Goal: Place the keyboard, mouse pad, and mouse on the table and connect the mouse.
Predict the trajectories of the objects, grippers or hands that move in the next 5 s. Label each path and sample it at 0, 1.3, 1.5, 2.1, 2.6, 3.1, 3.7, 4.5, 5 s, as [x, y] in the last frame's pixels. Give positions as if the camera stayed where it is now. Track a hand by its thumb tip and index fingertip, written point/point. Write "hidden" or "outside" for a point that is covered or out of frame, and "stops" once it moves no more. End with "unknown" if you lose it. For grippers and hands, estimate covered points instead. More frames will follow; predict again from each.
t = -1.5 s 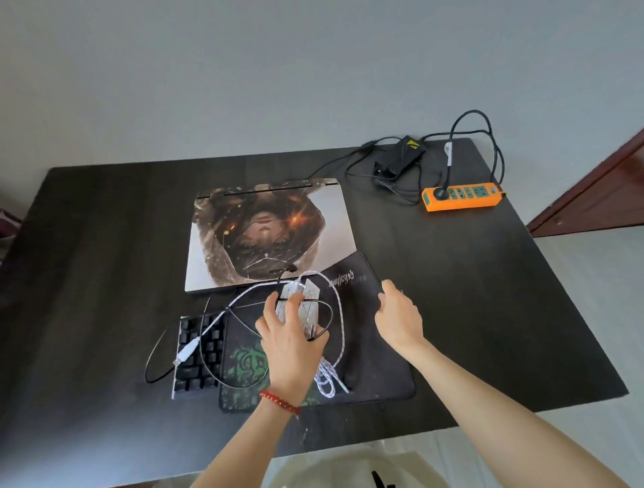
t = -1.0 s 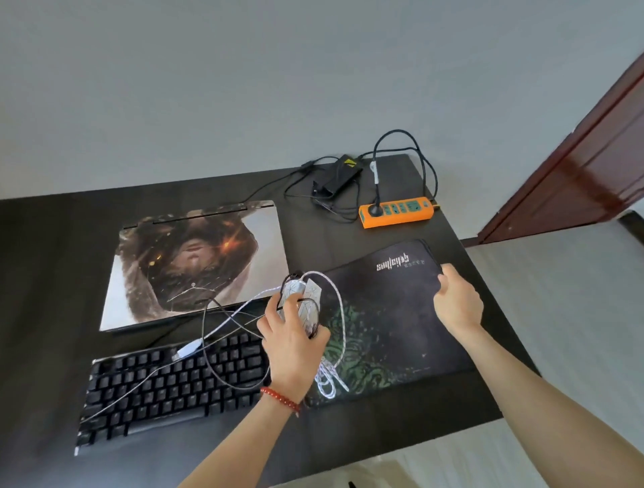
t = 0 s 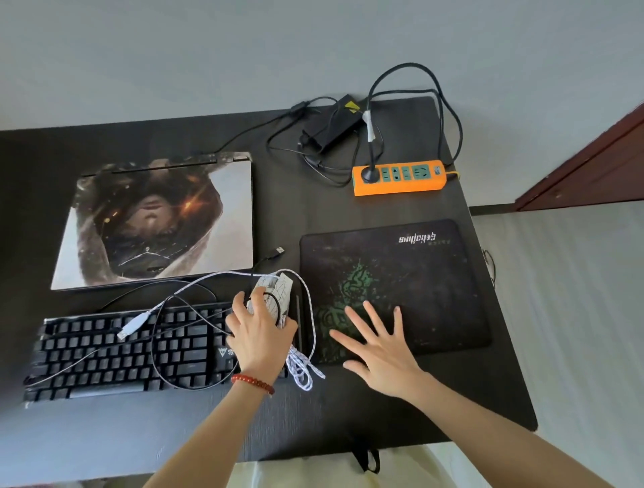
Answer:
white wired mouse: [272, 298] [269, 294] [267, 289] [335, 256] [425, 255] [401, 282] [401, 276] stops
left hand: [286, 320]/[259, 289] [183, 336]/[179, 343] [184, 316]/[162, 285] [189, 249]/[198, 245] [302, 223]/[308, 227] [301, 244]/[307, 243] [323, 228]/[322, 218] [270, 311]/[281, 305] [239, 241]/[235, 219]
right hand: [346, 369]/[336, 333] [281, 285]/[279, 288] [246, 292]/[275, 270] [331, 263]/[348, 235] [417, 277]/[433, 245] [395, 313]/[410, 267] [411, 266]/[415, 249] [304, 233]/[300, 215] [294, 211]/[295, 212]

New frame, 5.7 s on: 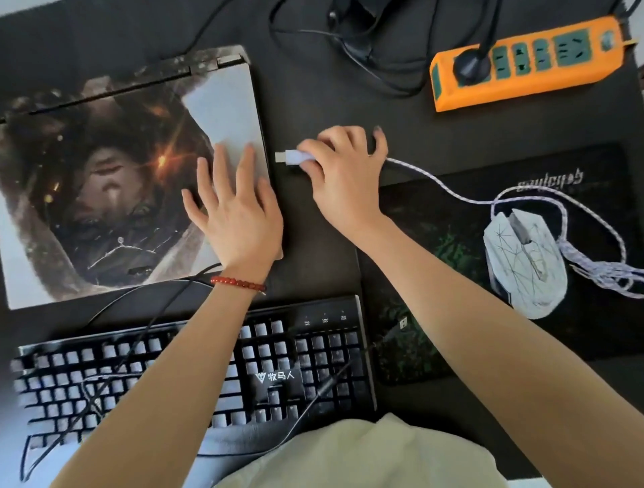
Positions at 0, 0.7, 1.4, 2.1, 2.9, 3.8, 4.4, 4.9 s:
left hand: [258, 183]/[246, 151] [257, 184]/[245, 152] [256, 182]/[245, 151] [257, 182]/[246, 153] [257, 181]/[246, 152] [261, 181]/[250, 152] [457, 198]/[475, 165] [421, 147]/[445, 133]
right hand: [309, 161]/[305, 152] [301, 142]/[290, 134] [298, 142]/[289, 136] [310, 140]/[290, 130] [295, 150]/[281, 137] [307, 150]/[293, 117] [567, 288]/[582, 237] outside/[634, 95]

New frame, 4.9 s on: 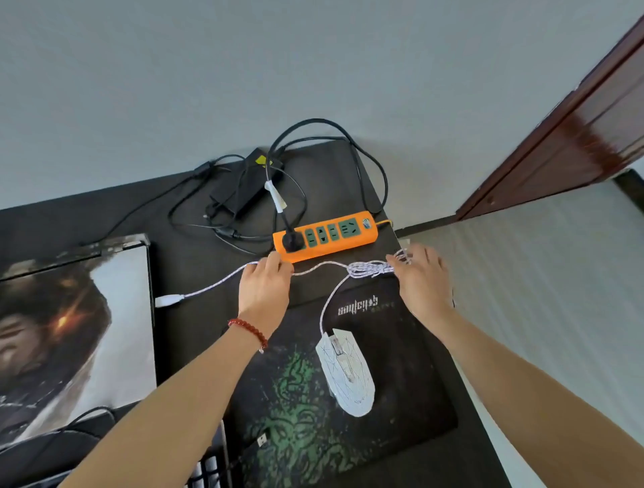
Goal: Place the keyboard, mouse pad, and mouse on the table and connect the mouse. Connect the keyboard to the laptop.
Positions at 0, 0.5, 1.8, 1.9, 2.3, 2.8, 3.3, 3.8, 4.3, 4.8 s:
black wired keyboard: [201, 465] [201, 465] outside outside outside outside stops
left hand: [268, 292]/[280, 283] [262, 290]/[268, 272] outside outside outside outside outside outside outside outside
right hand: [406, 274]/[392, 250] [391, 287]/[391, 260] outside outside outside outside outside outside outside outside

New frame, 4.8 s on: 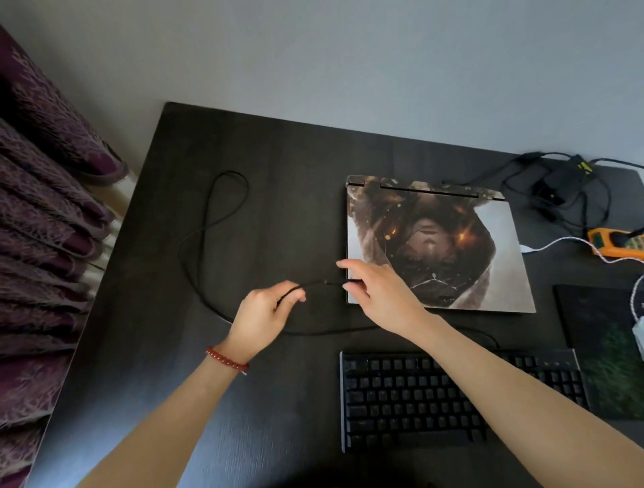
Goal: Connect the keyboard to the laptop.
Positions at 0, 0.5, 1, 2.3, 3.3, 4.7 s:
left hand: [299, 290]/[301, 298] [313, 270]/[310, 234] [320, 240]/[323, 233] [322, 225]/[326, 223] [332, 241]/[342, 228] [332, 251]/[340, 234]
right hand: [346, 280]/[338, 260] [339, 260]/[331, 250] [371, 256]/[370, 235] stops

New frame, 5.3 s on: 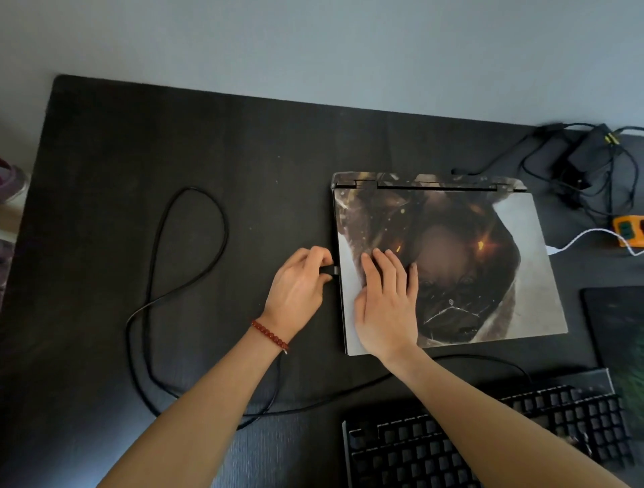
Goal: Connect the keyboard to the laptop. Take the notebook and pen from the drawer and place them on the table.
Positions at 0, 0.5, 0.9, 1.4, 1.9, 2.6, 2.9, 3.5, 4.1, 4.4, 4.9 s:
left hand: [322, 278]/[325, 264] [330, 279]/[333, 258] [426, 311]/[411, 267] outside unknown
right hand: [366, 288]/[367, 259] [363, 284]/[366, 256] [492, 346]/[473, 318] outside unknown

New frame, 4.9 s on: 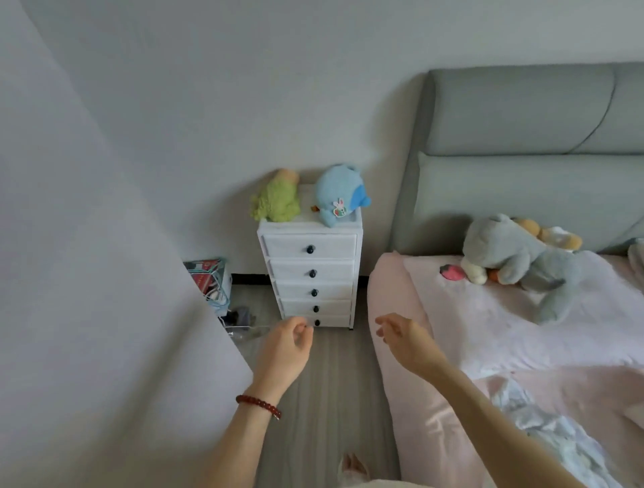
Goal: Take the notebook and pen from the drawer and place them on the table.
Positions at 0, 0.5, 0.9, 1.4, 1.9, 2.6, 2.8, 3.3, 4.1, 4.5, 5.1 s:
white drawer with black knob: [310, 247] [310, 247] [309, 249] [307, 257] [310, 267] stops
purple illustrated notebook: hidden hidden hidden [291, 268] [291, 268] [293, 275] [294, 274] [304, 260] [299, 239] [291, 240] [255, 236]
black pen: hidden hidden hidden [319, 241] [319, 241] [314, 252] [312, 247] [320, 240] [282, 215] [278, 219] [252, 227]
left hand: [309, 325]/[309, 321] [306, 248]/[299, 248] [312, 250]/[308, 259] [308, 274]/[305, 285] [287, 279]/[285, 283] [303, 276]/[287, 255] [306, 276]/[292, 256] [291, 246]/[281, 238] [285, 233]/[289, 230] [282, 224]/[280, 230] [250, 250]/[244, 239]
right hand: [385, 321]/[375, 323] [346, 241]/[347, 228] [342, 244]/[346, 224] [340, 269]/[335, 254] [336, 273]/[335, 272] [322, 274]/[323, 270] [317, 270]/[318, 269] [328, 256]/[329, 258] [294, 238]/[288, 238] [302, 238]/[297, 234] [318, 290]/[297, 283]

